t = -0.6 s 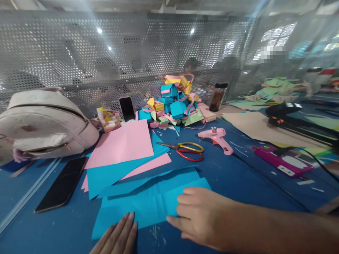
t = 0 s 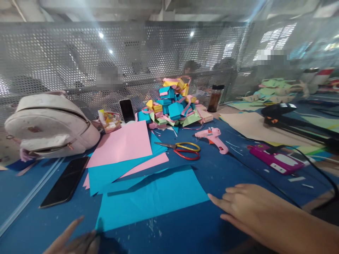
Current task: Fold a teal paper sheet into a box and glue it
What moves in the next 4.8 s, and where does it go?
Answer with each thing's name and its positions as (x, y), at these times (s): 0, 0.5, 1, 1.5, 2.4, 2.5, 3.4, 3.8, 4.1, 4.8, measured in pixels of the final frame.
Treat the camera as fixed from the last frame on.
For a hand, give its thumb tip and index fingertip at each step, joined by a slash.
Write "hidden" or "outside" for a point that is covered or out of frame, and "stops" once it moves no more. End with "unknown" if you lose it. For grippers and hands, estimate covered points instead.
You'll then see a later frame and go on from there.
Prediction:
teal creased paper sheet: (151, 198) (137, 183) (143, 172) (154, 175) (160, 177) (160, 177) (158, 181) (158, 184) (158, 182) (144, 170)

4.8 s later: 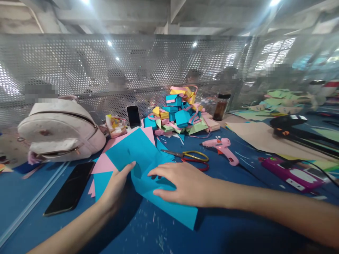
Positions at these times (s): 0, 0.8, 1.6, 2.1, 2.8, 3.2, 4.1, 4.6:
teal creased paper sheet: (148, 178) (141, 170) (152, 175) (155, 175) (155, 172) (159, 175) (159, 175) (166, 186)
left hand: (140, 161)/(140, 161) (129, 151)/(135, 149) (147, 176)/(148, 156) unknown
right hand: (155, 194)/(147, 178) (147, 181)/(148, 186) (144, 175)/(151, 182) (146, 174)/(155, 183) (144, 179)/(150, 180) (146, 170)/(145, 171) (145, 177)/(142, 171) (149, 167)/(150, 168)

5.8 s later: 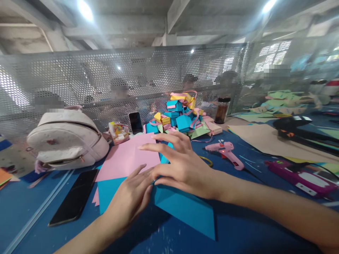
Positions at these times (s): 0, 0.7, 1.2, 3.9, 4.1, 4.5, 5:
teal creased paper sheet: (171, 193) (171, 189) (170, 189) (157, 175) (157, 189) (154, 202) (157, 196)
right hand: (153, 181)/(153, 176) (157, 174)/(159, 172) (158, 175)/(159, 175) (169, 149)/(176, 156) unknown

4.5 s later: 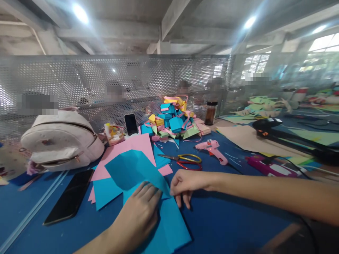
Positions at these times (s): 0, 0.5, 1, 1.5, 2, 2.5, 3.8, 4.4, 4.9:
teal creased paper sheet: (148, 194) (151, 189) (151, 181) (148, 186) (147, 192) (151, 189) (149, 186) (147, 190) (147, 201)
left hand: (152, 204)/(165, 195) (156, 202)/(168, 184) (163, 197)/(172, 183) (163, 201)/(167, 193) (165, 202)/(168, 205) (168, 197)/(174, 192) (168, 206)/(172, 206) (164, 219)/(172, 216) (124, 191)/(120, 186)
right hand: (169, 196)/(176, 199) (173, 187)/(178, 191) (177, 172)/(182, 183) (176, 170)/(180, 181) (177, 179)/(178, 187) (178, 180)/(179, 188) (185, 190)/(182, 193) (174, 188)/(167, 188) (177, 205)/(174, 204)

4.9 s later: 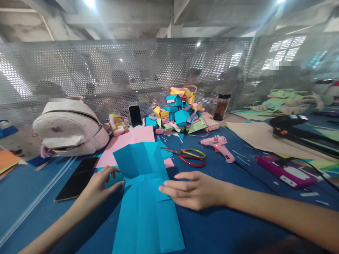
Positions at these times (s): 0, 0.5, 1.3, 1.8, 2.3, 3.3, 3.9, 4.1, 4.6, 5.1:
teal creased paper sheet: (146, 190) (140, 189) (162, 174) (167, 164) (154, 178) (151, 182) (152, 188) (150, 190) (145, 193) (147, 194)
left hand: (124, 179)/(121, 174) (141, 152)/(143, 154) (145, 161)/(136, 167) unknown
right hand: (175, 198)/(172, 196) (168, 184)/(161, 175) (165, 153)/(161, 146) (165, 144)/(168, 141) (157, 164)/(171, 158) (159, 173)/(172, 168) (157, 175)/(161, 168) (157, 177)/(156, 169) (149, 175)/(149, 172) (144, 172)/(146, 171)

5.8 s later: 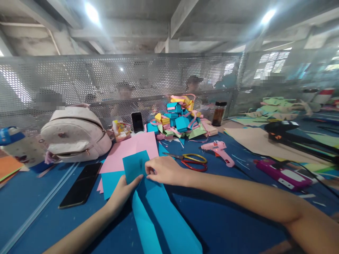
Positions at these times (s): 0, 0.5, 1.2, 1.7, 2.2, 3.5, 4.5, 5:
teal creased paper sheet: (154, 201) (141, 205) (154, 199) (156, 193) (155, 198) (142, 217) (146, 201) (148, 196)
left hand: (144, 173)/(145, 171) (153, 182)/(153, 177) (161, 176)/(160, 175) unknown
right hand: (149, 176)/(150, 175) (150, 187)/(153, 181) (171, 187)/(162, 188) (170, 186)/(161, 186) (171, 190)/(162, 189) (165, 201)/(167, 201) (166, 200)/(141, 187) (166, 202)/(146, 186)

